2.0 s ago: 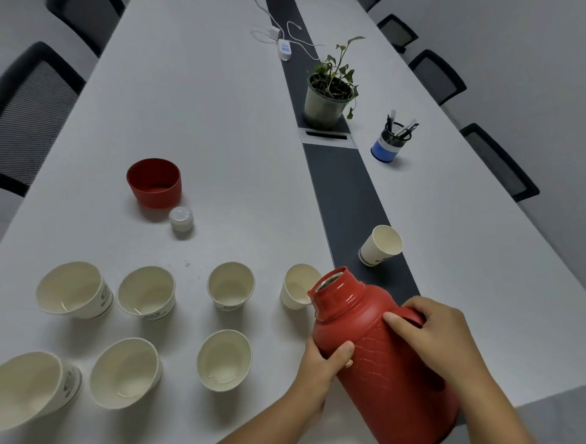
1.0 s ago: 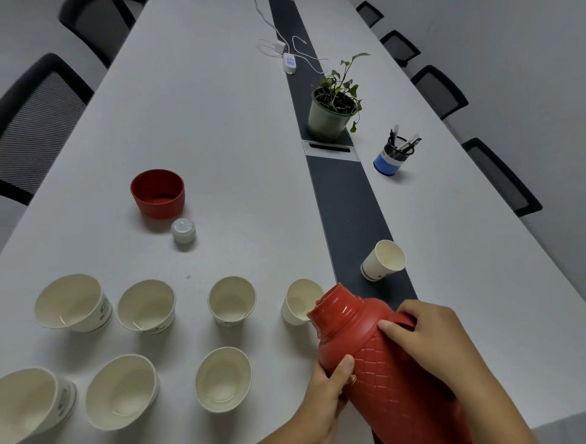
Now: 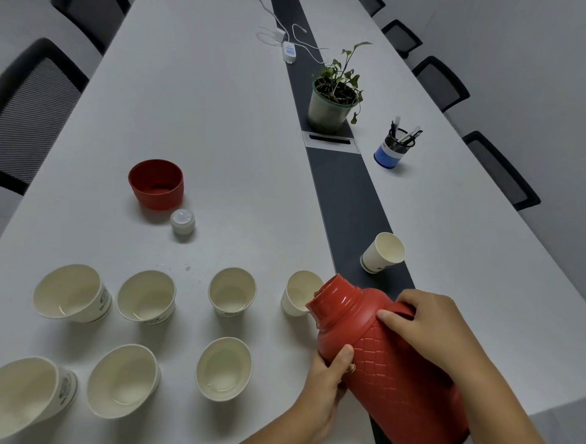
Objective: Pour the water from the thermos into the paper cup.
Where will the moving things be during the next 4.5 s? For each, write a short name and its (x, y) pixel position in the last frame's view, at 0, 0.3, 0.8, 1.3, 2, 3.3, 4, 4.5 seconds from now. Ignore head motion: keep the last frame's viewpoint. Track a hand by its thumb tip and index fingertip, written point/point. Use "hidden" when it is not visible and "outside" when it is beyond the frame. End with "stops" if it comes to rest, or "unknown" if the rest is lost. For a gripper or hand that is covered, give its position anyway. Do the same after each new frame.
red thermos: (386, 362) (388, 362) (385, 358) (393, 312) (332, 179) (300, 180) (297, 184) (297, 184)
white paper cup: (383, 252) (383, 252) (383, 252) (383, 252) (383, 252) (389, 249) (324, 362) (310, 368)
left hand: (355, 351)/(348, 332) (355, 350)/(350, 334) (363, 351)/(346, 328) (401, 349)/(364, 276) (335, 205)/(323, 158) (309, 199)/(276, 165) (251, 391)/(251, 370) outside/(175, 405)
right hand: (374, 302)/(387, 310) (374, 301)/(387, 309) (379, 309)/(394, 319) (430, 328)/(439, 321) (353, 196)/(353, 190) (364, 257)/(389, 243) (292, 384)/(322, 345) (283, 384)/(310, 351)

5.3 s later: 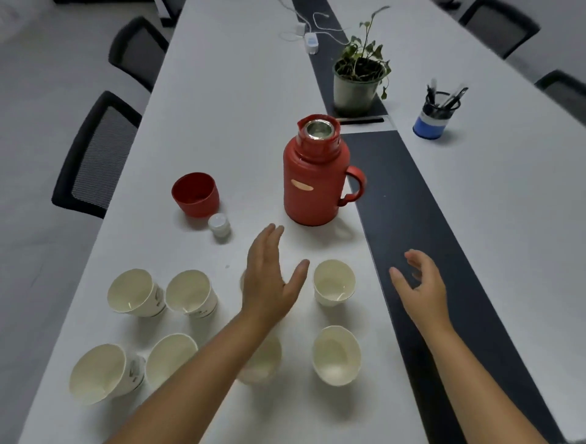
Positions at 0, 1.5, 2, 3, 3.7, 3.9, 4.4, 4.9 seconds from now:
red thermos: (316, 174) (448, 414) outside outside (459, 437) (459, 439) outside outside
left hand: (308, 259)/(279, 226) outside/(383, 338) outside/(401, 406) (417, 432)/(404, 394) (408, 424)/(407, 388) (406, 424)/(403, 386) (405, 432)/(404, 392) (403, 436)/(406, 400)
right hand: (389, 271)/(402, 250) (508, 431)/(525, 443) outside (426, 379)/(469, 402) (408, 363)/(452, 383) (408, 363)/(449, 383) (404, 367)/(448, 389) (403, 371)/(448, 393)

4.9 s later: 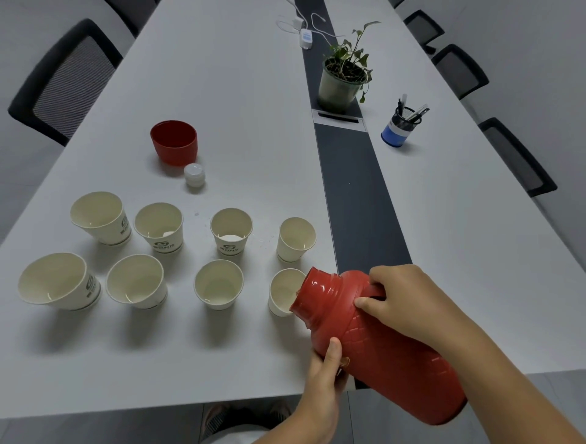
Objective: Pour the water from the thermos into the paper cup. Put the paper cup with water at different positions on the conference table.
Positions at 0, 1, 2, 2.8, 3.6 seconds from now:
red thermos: (377, 342) (410, 242) (300, 129) (291, 136) (291, 136)
white paper cup: (286, 292) (286, 292) (286, 292) (286, 292) (323, 331)
white paper cup: (219, 284) (219, 284) (219, 284) (219, 284) (247, 306)
left hand: (338, 342)/(343, 325) (416, 277)/(376, 226) (301, 145)/(275, 122) (248, 327)/(255, 321) (258, 336)/(246, 294)
right hand: (346, 288)/(378, 297) (429, 267)/(437, 257) (312, 146)/(320, 140) (315, 315)/(320, 278) (286, 348)/(326, 313)

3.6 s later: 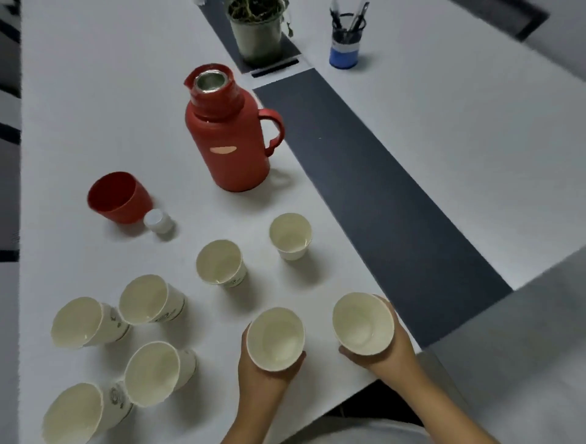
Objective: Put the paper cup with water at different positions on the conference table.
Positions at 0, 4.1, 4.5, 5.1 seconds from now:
white paper cup: (363, 325) hidden outside outside
white paper cup: (276, 340) hidden outside (408, 3)

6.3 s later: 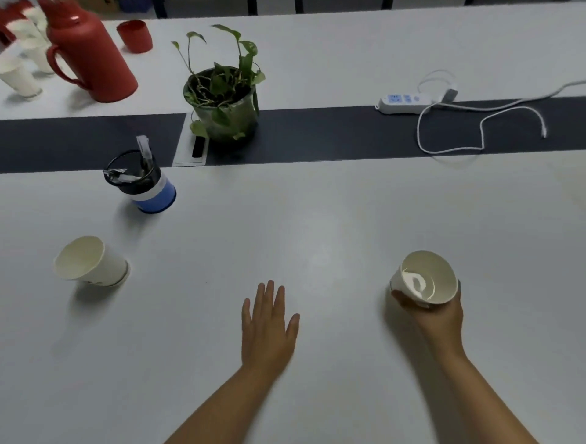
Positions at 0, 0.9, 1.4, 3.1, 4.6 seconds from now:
white paper cup: (425, 279) (447, 251) (454, 246) hidden hidden
left hand: (292, 308)/(276, 277) (303, 315)/(280, 279) (303, 312)/(281, 278) unknown
right hand: (392, 293)/(429, 268) (418, 264)/(451, 243) (424, 257)/(462, 243) outside outside

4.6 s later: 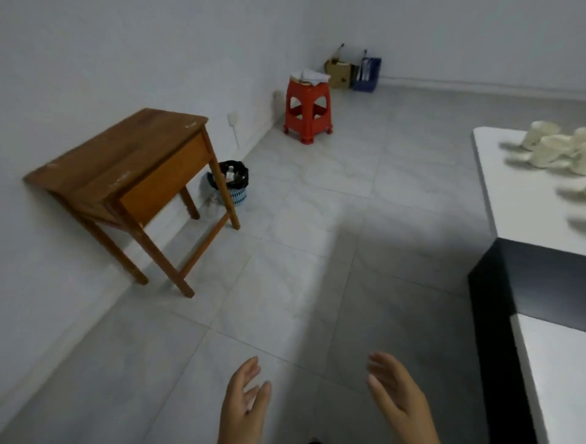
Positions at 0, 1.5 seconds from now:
left hand: (266, 386)/(262, 361) (488, 143)/(495, 138)
right hand: (365, 389)/(367, 364) (522, 165)/(544, 156)

